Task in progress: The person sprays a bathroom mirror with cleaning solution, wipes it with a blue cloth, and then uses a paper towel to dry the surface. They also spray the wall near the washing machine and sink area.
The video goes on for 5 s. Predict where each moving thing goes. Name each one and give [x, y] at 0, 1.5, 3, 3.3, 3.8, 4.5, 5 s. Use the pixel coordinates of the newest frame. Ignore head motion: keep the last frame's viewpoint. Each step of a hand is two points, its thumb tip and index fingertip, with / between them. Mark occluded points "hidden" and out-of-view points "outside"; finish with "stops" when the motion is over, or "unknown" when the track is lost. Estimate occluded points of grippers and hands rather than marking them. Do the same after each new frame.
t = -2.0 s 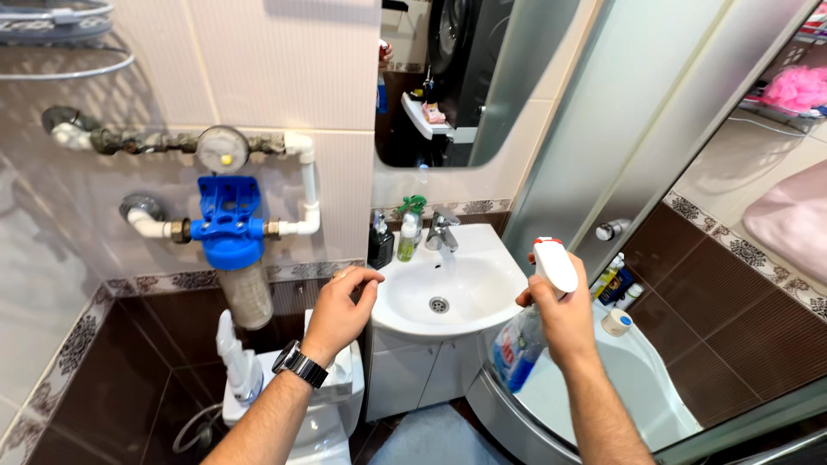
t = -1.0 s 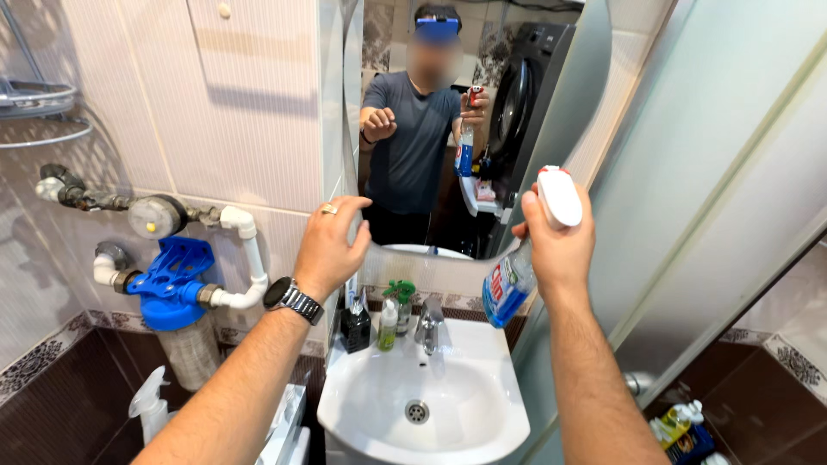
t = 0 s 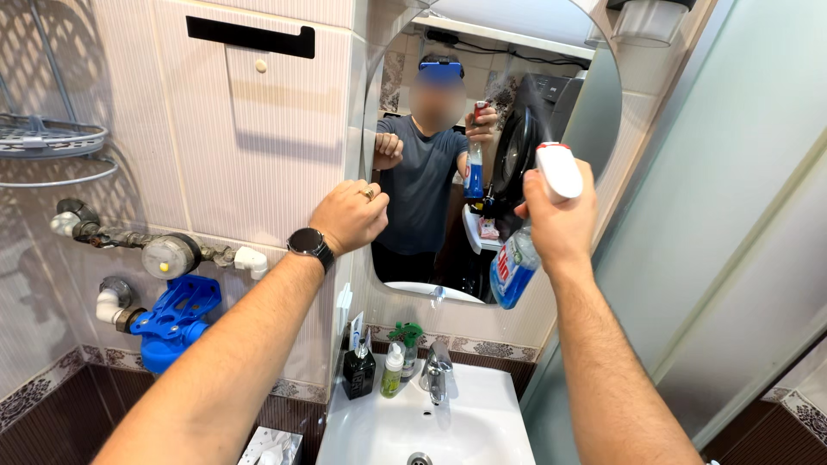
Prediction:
blue glass cleaner spray bottle: [527, 240] [538, 283] [492, 401] [511, 397] [532, 386] [441, 446] outside
left hand: [383, 210]/[374, 210] [379, 218]/[369, 219] [379, 220]/[369, 222] [380, 221]/[369, 223] [379, 221]/[369, 222] [360, 305]/[352, 308] outside/[214, 464]
right hand: [529, 174]/[545, 161] [553, 230]/[573, 223] [489, 342]/[498, 336] [515, 341]/[523, 336] [533, 330]/[544, 322] [438, 399]/[445, 380] [285, 438]/[305, 401]

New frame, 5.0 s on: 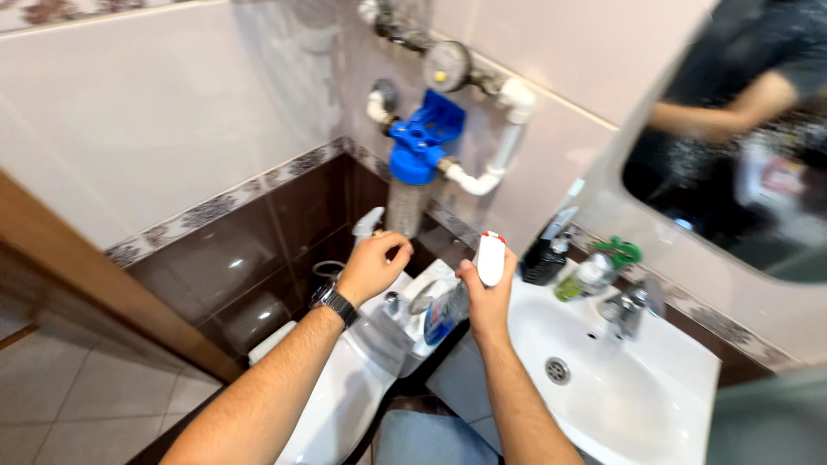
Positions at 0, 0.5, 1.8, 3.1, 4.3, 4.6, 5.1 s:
blue glass cleaner spray bottle: [461, 296] [391, 270] [370, 234] stops
blue microfiber cloth: hidden hidden hidden outside outside outside [461, 374]
cream cloth: hidden hidden hidden outside outside outside [365, 344]
left hand: [407, 251]/[407, 250] [326, 289]/[329, 286] [487, 390]/[494, 385] outside outside outside/[470, 452] [347, 319]/[356, 313]
right hand: [465, 263]/[489, 244] [372, 245]/[408, 231] [498, 435]/[519, 439] outside outside outside [499, 408]/[497, 371]

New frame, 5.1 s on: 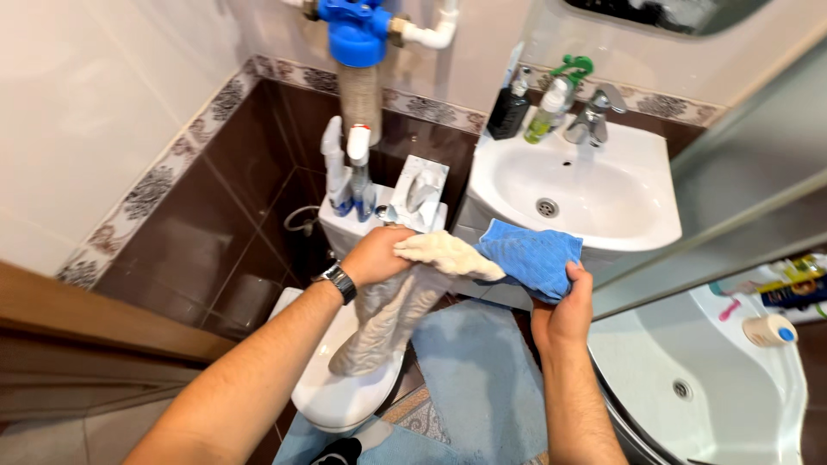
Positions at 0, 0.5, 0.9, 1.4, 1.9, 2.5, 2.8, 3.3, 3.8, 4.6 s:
blue microfiber cloth: [531, 256] [471, 270] [462, 273] [528, 246] [678, 201] [683, 139] [709, 68] outside outside outside
cream cloth: [408, 282] [355, 306] [387, 309] [387, 309] [387, 309] hidden hidden hidden hidden hidden
left hand: [415, 256]/[419, 248] [346, 294]/[350, 287] [378, 267]/[378, 254] [534, 203]/[535, 205] [761, 99]/[730, 112] outside/[809, 35] outside outside outside outside
right hand: [574, 265]/[558, 241] [518, 264]/[506, 248] [510, 264]/[494, 247] [579, 254]/[579, 219] [799, 195]/[700, 170] [728, 97]/[673, 85] [796, 18]/outside outside outside outside

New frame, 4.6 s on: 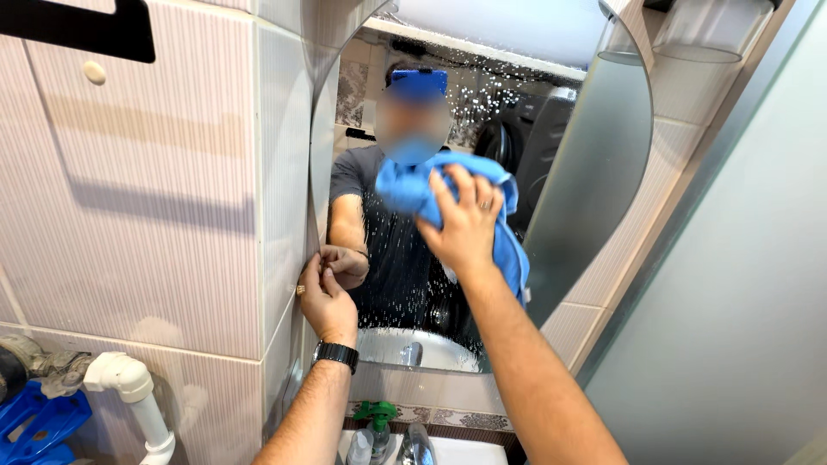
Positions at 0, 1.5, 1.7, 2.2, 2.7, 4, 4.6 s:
blue microfiber cloth: [459, 207] [528, 104] [574, 108] [635, 174] [603, 58] [403, 229] [509, 215]
left hand: [327, 271]/[317, 254] [330, 260]/[321, 241] [337, 262]/[326, 238] [336, 261]/[325, 237] [334, 269]/[323, 242] [333, 275]/[317, 248] [330, 275]/[315, 251]
right hand: [418, 220]/[432, 175] [477, 110]/[489, 44] [538, 117]/[571, 60] [618, 155]/[672, 138] [566, 24]/outside [368, 254]/[348, 201] [488, 225]/[499, 182]

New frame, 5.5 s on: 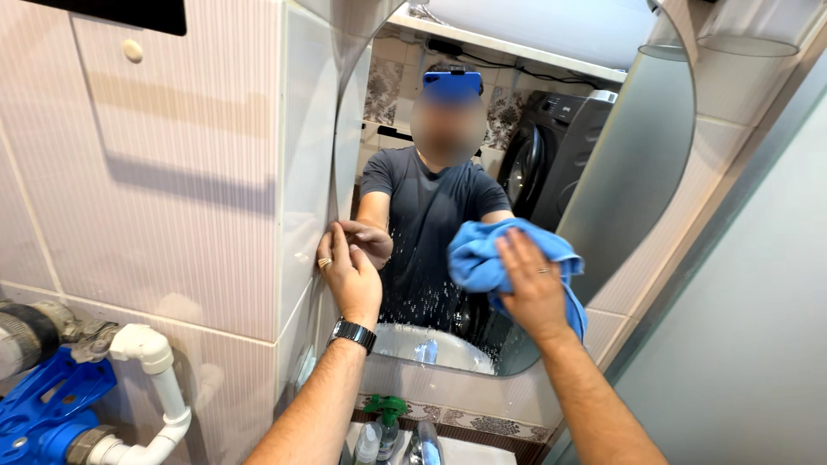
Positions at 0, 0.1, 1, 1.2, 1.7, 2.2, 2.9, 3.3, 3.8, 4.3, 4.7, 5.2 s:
blue microfiber cloth: [517, 267] [562, 247] [443, 96] [415, 163] [457, 256] [498, 213] [393, 205] [414, 269] [475, 281] [493, 289] [497, 290] [573, 268]
left hand: [354, 247]/[336, 224] [355, 246]/[335, 223] [358, 242]/[339, 220] [359, 243]/[341, 218] [359, 246]/[338, 218] [352, 242]/[337, 222] [317, 243]/[333, 220] [329, 241]/[333, 220] [352, 236]/[341, 214] [407, 72]/[403, 14] [415, 42]/outside outside/[433, 10]
right hand: [506, 281]/[502, 236] [551, 246]/[571, 208] [406, 116]/[413, 37] [378, 187]/[367, 125] [439, 276]/[431, 229] [472, 204]/[487, 156] [361, 231]/[355, 177] [391, 290]/[375, 252] [467, 285]/[468, 246] [481, 288]/[486, 252] [489, 288]/[495, 253] [577, 263]/[609, 224]

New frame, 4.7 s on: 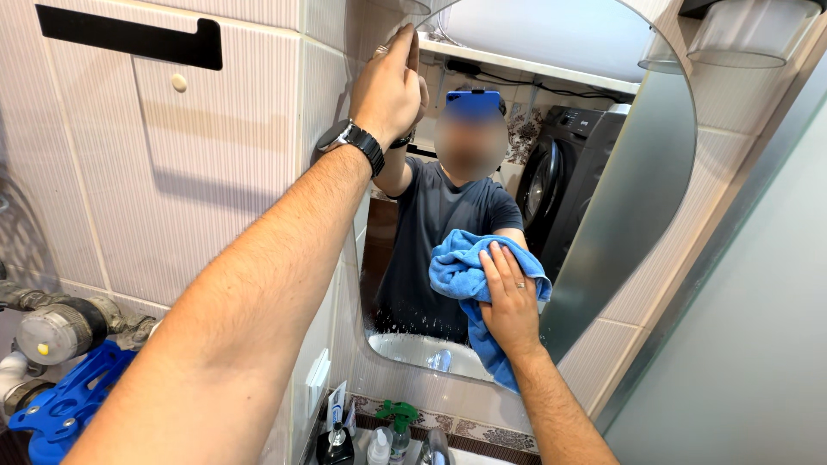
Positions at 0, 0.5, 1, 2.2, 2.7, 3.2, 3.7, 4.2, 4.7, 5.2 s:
blue microfiber cloth: [488, 287] [559, 266] [556, 130] [447, 302] [548, 303] [476, 327] [404, 333] [451, 373] [515, 385] [534, 236]
left hand: [405, 71]/[405, 27] [415, 22]/[418, 44] [417, 48]/[413, 26] [403, 84]/[391, 75] [399, 86]/[385, 103] [404, 90]/[389, 105] [402, 103]/[388, 115] [400, 97]/[385, 112] [398, 95]/[385, 109] [401, 87]/[397, 101]
right hand: [482, 286]/[484, 252] [564, 262]/[589, 223] [548, 120]/[569, 65] [448, 302]/[427, 275] [548, 299]/[565, 270] [465, 331]/[463, 298] [381, 343]/[359, 320] [436, 384]/[412, 362] [521, 391]/[502, 355] [527, 233]/[541, 191]

